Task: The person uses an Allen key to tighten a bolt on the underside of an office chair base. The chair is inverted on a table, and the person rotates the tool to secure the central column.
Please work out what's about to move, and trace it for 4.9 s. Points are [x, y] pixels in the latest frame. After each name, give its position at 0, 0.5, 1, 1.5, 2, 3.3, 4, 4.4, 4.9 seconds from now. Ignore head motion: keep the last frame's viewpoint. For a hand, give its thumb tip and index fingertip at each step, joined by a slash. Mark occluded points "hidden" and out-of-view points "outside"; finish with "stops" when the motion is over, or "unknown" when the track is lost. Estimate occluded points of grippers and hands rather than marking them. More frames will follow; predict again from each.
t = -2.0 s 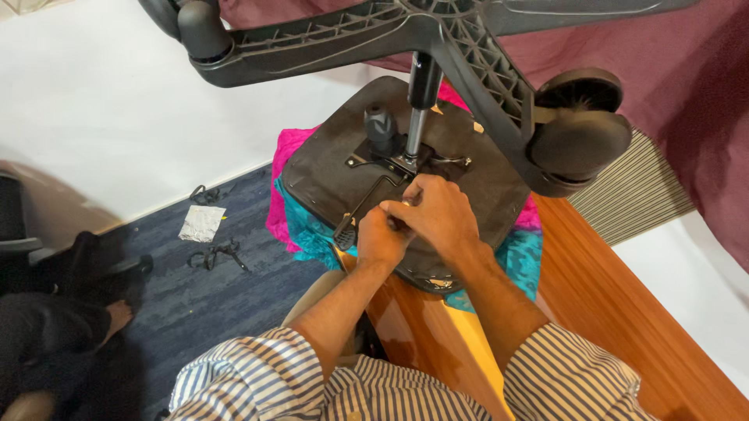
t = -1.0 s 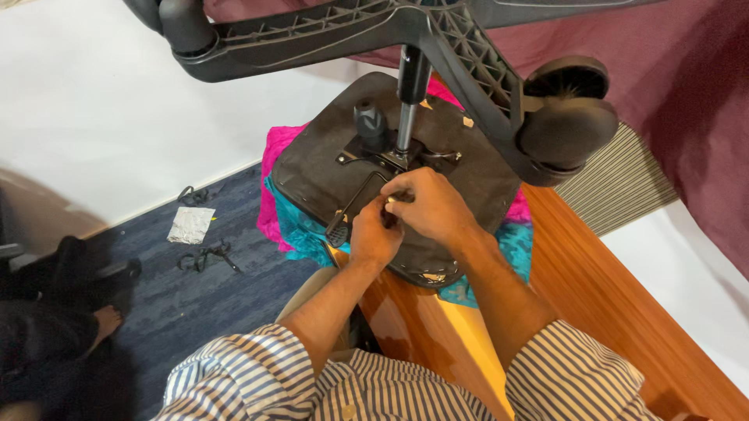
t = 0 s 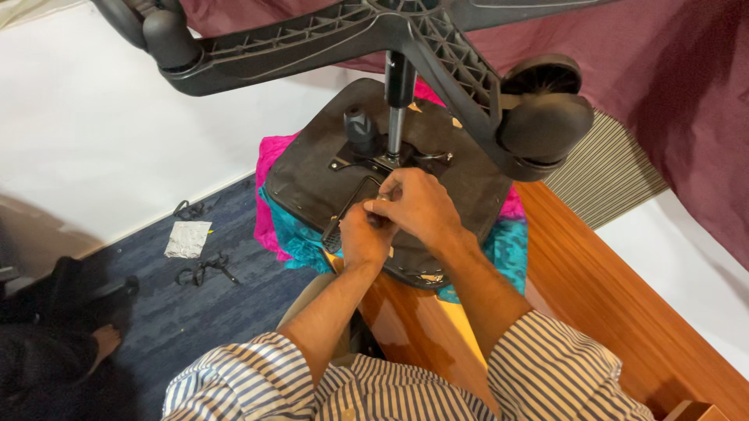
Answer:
left hand: [397, 218]/[387, 214] [400, 221]/[390, 195] [399, 218]/[391, 196] [400, 224]/[389, 218] [399, 225]/[389, 212] [407, 224]/[399, 216] [399, 217]/[392, 208] stops
right hand: [378, 210]/[392, 199] [376, 210]/[375, 196] [372, 215]/[366, 203] [377, 211]/[386, 200] [380, 204]/[389, 201] [384, 198]/[403, 203] [377, 214]/[377, 196] [385, 202]/[402, 202] [379, 205]/[401, 189]

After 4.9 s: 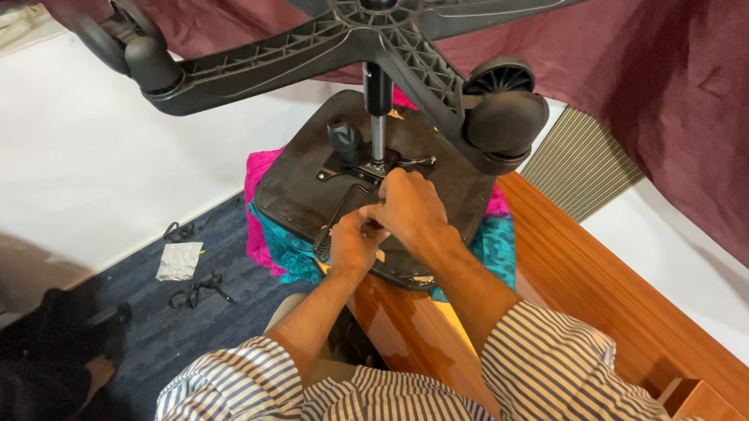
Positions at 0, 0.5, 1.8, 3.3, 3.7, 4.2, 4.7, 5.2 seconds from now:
right hand: [368, 215]/[389, 198] [373, 212]/[383, 198] [373, 214]/[366, 204] [363, 217]/[366, 206] [370, 218]/[378, 205] [367, 220]/[377, 195] [369, 220]/[365, 207] [373, 215]/[385, 202]

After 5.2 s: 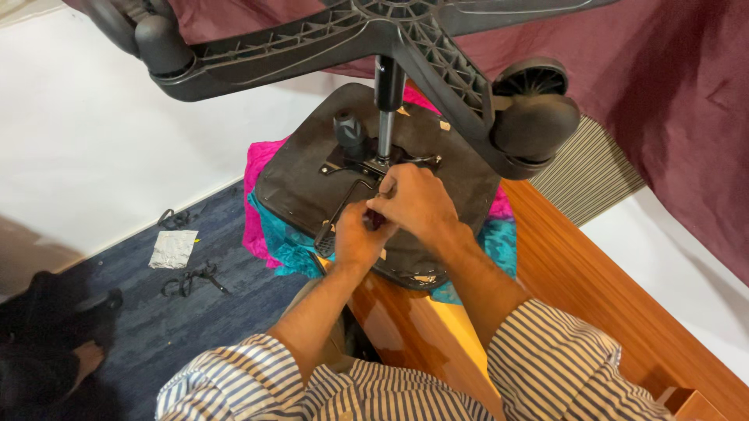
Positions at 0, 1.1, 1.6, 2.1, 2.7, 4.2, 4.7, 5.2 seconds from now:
dark-handled screwdriver tool: [374, 214] [375, 212] [375, 211] [424, 225] [452, 252] [459, 247] [458, 246] [456, 240]
left hand: [396, 221]/[383, 212] [395, 218]/[384, 217] [393, 219]/[383, 201] [417, 246]/[411, 233] [416, 277]/[428, 261] [459, 255]/[454, 238] [465, 255]/[466, 232] [459, 254]/[458, 226]
right hand: [377, 207]/[389, 195] [370, 208]/[383, 197] [369, 212]/[378, 190] [425, 219]/[432, 199] [460, 244]/[467, 225] [460, 237]/[478, 234] [466, 244]/[462, 223] [464, 243]/[460, 217]

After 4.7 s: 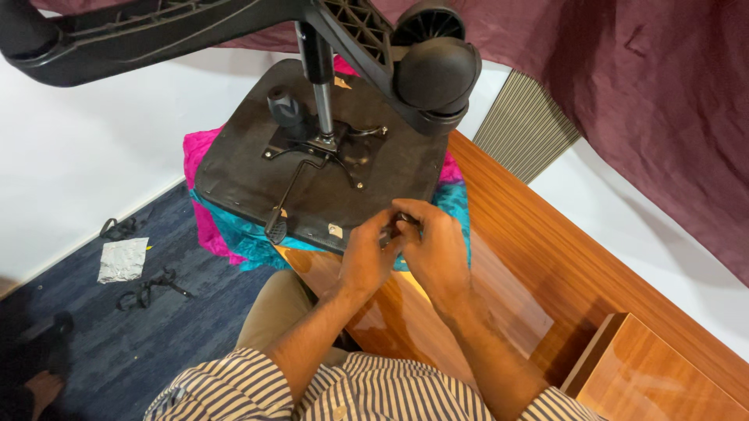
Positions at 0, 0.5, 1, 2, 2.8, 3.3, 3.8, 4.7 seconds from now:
right hand: [402, 223]/[397, 201] [400, 222]/[394, 195] [393, 228]/[381, 206] [390, 223]/[392, 209] [389, 217]/[383, 202] [391, 225]/[395, 213] [398, 215]/[421, 223] [399, 215]/[423, 211]

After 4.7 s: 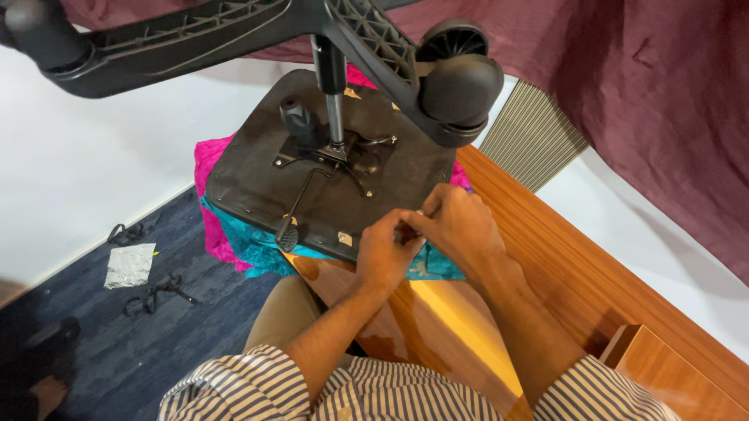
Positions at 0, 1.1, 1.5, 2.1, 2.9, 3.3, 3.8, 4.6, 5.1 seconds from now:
dark-handled screwdriver tool: [408, 230] [405, 224] [408, 226] [406, 227] [399, 234] [381, 228] [359, 214] stops
left hand: [424, 238]/[417, 219] [417, 229]/[411, 209] [419, 239]/[409, 217] [417, 234]/[411, 211] [403, 254]/[400, 228] [387, 247]/[377, 224] [348, 274]/[333, 250] [334, 256]/[322, 225] [330, 254]/[325, 222]
right hand: [411, 221]/[435, 216] [411, 228]/[423, 217] [409, 231]/[426, 219] [395, 230]/[390, 212] [381, 223]/[397, 222] [363, 223]/[371, 228] [335, 216]/[346, 218] stops

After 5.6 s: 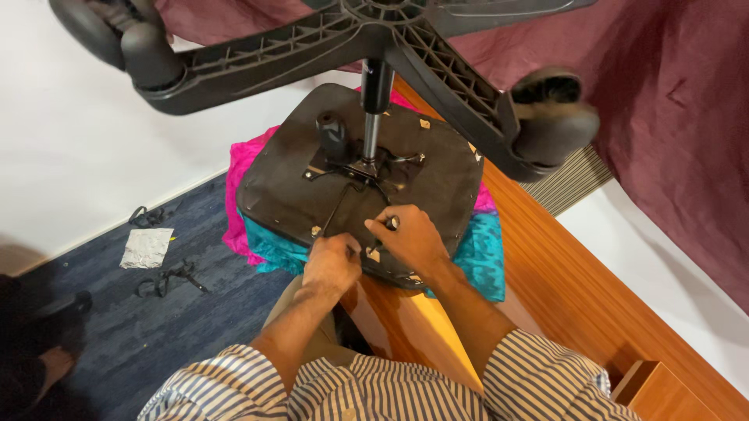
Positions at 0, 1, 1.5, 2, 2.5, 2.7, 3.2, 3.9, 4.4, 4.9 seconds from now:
dark-handled screwdriver tool: [391, 223] [373, 226] [378, 224] [382, 222] [374, 223] [377, 227] [377, 228] [376, 226] stops
left hand: [355, 256]/[357, 249] [370, 271]/[351, 240] [387, 243]/[379, 235] [386, 242]/[381, 240] [390, 232]/[383, 212] [386, 237]/[379, 227] [388, 234]/[383, 222] [392, 232]/[383, 222] [393, 232]/[382, 217] [390, 229]/[386, 207]
right hand: [369, 223]/[379, 224] [353, 228]/[368, 230] [357, 213]/[388, 213] [370, 211]/[391, 213] [380, 225]/[369, 208] [384, 225]/[373, 211] [368, 214]/[380, 192] [369, 216]/[379, 215] [372, 218]/[384, 208] [369, 221]/[372, 196]

